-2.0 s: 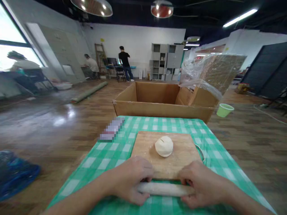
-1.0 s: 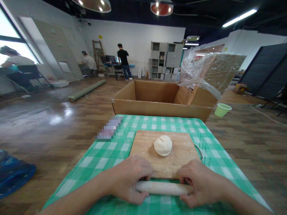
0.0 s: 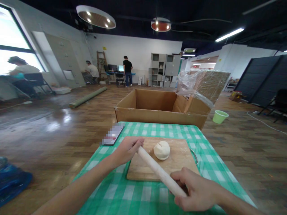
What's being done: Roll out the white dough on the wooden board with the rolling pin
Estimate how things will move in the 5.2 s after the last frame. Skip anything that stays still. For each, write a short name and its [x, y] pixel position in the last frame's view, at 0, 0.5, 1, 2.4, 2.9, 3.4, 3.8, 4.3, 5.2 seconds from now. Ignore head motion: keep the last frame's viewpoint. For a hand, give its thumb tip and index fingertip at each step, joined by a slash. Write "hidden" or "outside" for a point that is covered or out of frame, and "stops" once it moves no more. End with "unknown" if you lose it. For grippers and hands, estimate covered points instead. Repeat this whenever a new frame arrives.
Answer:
wooden rolling pin: [158, 170] [163, 151] [162, 149] [165, 152] [163, 154] [165, 155] [165, 156] [163, 155] [158, 155]
left hand: [144, 140]/[138, 150] [164, 119]/[162, 126] [166, 123]/[164, 129] [165, 127]/[165, 132] [163, 128]/[162, 133] [164, 131]/[163, 136] [164, 132]/[163, 137] [164, 132]/[164, 136] [159, 134]/[162, 137]
right hand: [181, 208]/[178, 196] [167, 200]/[159, 177] [163, 183]/[155, 173] [163, 173]/[160, 163] [160, 181]/[157, 169] [162, 182]/[161, 169] [163, 180]/[162, 176] [164, 178]/[159, 170] [145, 200]/[154, 193]

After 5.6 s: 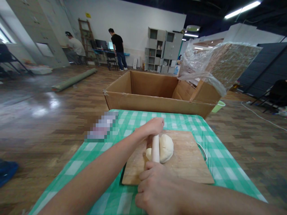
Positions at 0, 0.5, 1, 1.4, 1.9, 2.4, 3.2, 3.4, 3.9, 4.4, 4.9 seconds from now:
wooden rolling pin: [156, 153] [152, 154] [148, 154] [146, 155] [146, 155] [149, 155] [155, 154] [154, 154] [160, 151] [174, 148] [181, 150]
white dough: [162, 149] [160, 149] [158, 150] [157, 150] [157, 151] [159, 150] [161, 150] [162, 150] [165, 149] [169, 152] [176, 149]
left hand: [161, 125]/[163, 128] [159, 125]/[161, 127] [155, 125]/[158, 126] [154, 125]/[156, 126] [153, 125]/[156, 125] [154, 127]/[159, 126] [161, 121]/[161, 127] [166, 123]/[163, 130] [163, 122]/[165, 129] [177, 117]/[173, 124] [179, 122]/[174, 127]
right hand: outside/[147, 207] outside/[142, 207] outside/[139, 210] outside/[137, 213] outside/[139, 214] outside outside/[155, 214] outside [144, 207]/[155, 202] [175, 200]/[177, 208] [188, 199]/[201, 208]

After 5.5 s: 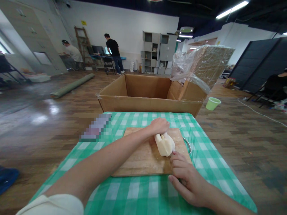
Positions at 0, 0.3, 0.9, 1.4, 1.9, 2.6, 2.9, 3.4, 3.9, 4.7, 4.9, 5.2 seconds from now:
wooden rolling pin: [170, 147] [170, 148] [158, 151] [158, 148] [158, 142] [157, 152] [156, 156] [154, 163] [157, 144] [156, 139] [157, 142] [158, 147]
white dough: [165, 145] [163, 145] [158, 150] [158, 147] [157, 143] [157, 147] [157, 149] [155, 153] [157, 147] [157, 142] [157, 143] [159, 145]
left hand: [167, 126]/[165, 129] [163, 120]/[160, 128] [145, 141]/[142, 145] [148, 140]/[143, 146] [147, 137]/[145, 140] [148, 149]/[145, 150] [150, 156]/[144, 156] [155, 171]/[143, 164] [148, 140]/[142, 145] [147, 136]/[146, 138] [149, 137]/[147, 138] [151, 137]/[150, 136]
right hand: [172, 179]/[177, 189] [179, 165]/[176, 151] [172, 155]/[177, 157] [170, 141]/[175, 150] [170, 137]/[172, 140] [166, 152]/[171, 153] [165, 157]/[171, 159] [166, 155]/[172, 161] [167, 138]/[172, 145] [166, 136]/[168, 137] [166, 140]/[171, 143] [168, 153]/[169, 155]

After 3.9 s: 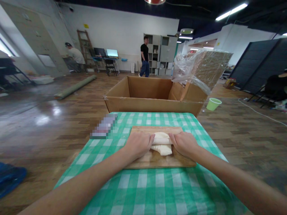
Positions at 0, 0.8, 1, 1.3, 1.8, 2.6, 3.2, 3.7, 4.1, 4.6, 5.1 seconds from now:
wooden rolling pin: [161, 141] [160, 137] [161, 140] [163, 144] [157, 144] [159, 143] [154, 150] [166, 139] [166, 136] [164, 135] [161, 134]
left hand: [153, 137]/[147, 142] [152, 134]/[150, 136] [154, 135]/[152, 136] [156, 135]/[154, 134] [148, 125]/[152, 123] [151, 135]/[152, 133] [149, 138]/[147, 140] [157, 129]/[153, 132] [156, 130]/[153, 133] [157, 134]/[150, 138] [154, 129]/[149, 133]
right hand: [171, 135]/[175, 143] [170, 134]/[171, 135] [170, 138]/[174, 141] [172, 150]/[173, 151] [166, 158]/[167, 160] [167, 152]/[171, 159] [161, 164]/[163, 164] [175, 142]/[178, 146] [174, 135]/[180, 142] [172, 127]/[177, 133] [171, 129]/[173, 133]

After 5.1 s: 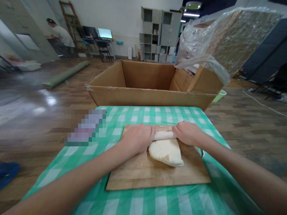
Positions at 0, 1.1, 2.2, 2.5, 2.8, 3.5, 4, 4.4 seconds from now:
wooden rolling pin: [163, 136] [163, 132] [162, 128] [162, 129] [163, 131] [164, 135] stops
left hand: [154, 130]/[148, 135] [153, 125]/[150, 128] [150, 120]/[151, 126] [152, 121]/[151, 126] [151, 124]/[152, 125] [156, 134]/[150, 134] [158, 134]/[152, 136] [154, 130]/[148, 136]
right hand: [176, 130]/[178, 134] [175, 124]/[176, 125] [173, 122]/[176, 126] [173, 124]/[175, 126] [173, 127]/[174, 129] [175, 136]/[174, 125] [178, 129]/[182, 136] [178, 131]/[182, 136]

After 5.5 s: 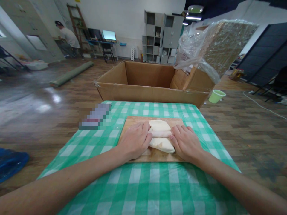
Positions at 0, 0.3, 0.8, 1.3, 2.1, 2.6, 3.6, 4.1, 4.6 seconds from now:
wooden rolling pin: [161, 134] [160, 135] [160, 130] [158, 124] [157, 119] [158, 125] [163, 132] [160, 121] [160, 127]
left hand: [151, 133]/[149, 133] [150, 136]/[149, 135] [152, 126]/[149, 126] [153, 112]/[149, 105] [151, 105]/[149, 108] [155, 121]/[152, 116] [156, 131]/[154, 121] [158, 112]/[155, 104] [156, 123]/[153, 115]
right hand: [170, 136]/[173, 137] [170, 142]/[169, 131] [167, 133]/[166, 118] [163, 117]/[164, 109] [162, 115]/[160, 113] [163, 122]/[166, 112] [171, 132]/[166, 122] [164, 117]/[164, 108] [165, 124]/[166, 114]

